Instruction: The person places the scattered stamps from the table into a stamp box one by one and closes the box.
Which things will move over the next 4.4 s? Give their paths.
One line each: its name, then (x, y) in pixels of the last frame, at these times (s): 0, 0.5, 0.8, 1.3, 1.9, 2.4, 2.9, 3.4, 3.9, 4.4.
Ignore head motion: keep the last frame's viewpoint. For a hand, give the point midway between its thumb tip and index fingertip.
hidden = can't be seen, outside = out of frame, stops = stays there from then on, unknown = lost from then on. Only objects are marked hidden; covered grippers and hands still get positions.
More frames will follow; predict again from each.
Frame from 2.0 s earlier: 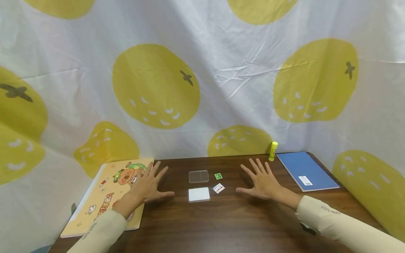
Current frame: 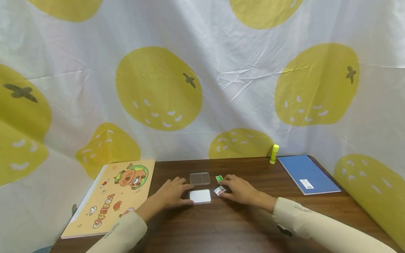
white stamp with red picture: (220, 190) (220, 190) (220, 192) (221, 192) (220, 191) (208, 194) (202, 197) (198, 197) stops
right hand: (221, 185) (220, 185) (220, 188) (221, 189) (221, 187) (211, 188) (205, 191) (201, 192) stops

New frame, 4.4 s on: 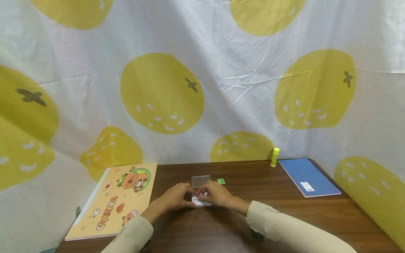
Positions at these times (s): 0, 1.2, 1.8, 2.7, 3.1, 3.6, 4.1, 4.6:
green stamp: (221, 181) hidden (220, 181) (220, 183) (220, 186) (220, 191) stops
right hand: (201, 193) (208, 186) (219, 178) (221, 179) (221, 183) (221, 188) stops

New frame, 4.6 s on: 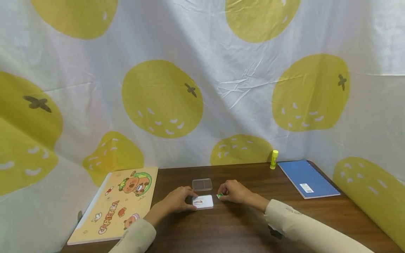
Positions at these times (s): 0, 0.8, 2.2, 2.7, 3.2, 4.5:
green stamp: (220, 195) (220, 196) (210, 197) (209, 200) stops
left hand: (200, 199) (200, 199) (200, 199) (200, 199) (200, 198) (194, 188)
right hand: (221, 193) (221, 192) (211, 191) (211, 194) (210, 194) (215, 187)

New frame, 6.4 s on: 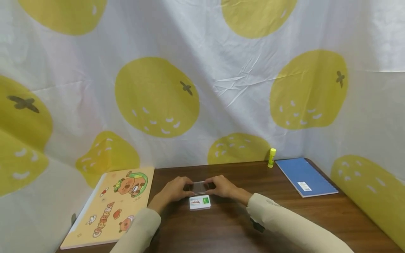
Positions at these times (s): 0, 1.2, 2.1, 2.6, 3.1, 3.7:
clear plastic box lid: (199, 187) (199, 198) (199, 201) stops
left hand: (196, 185) (195, 195) (197, 200) stops
right hand: (207, 184) (208, 194) (209, 197) stops

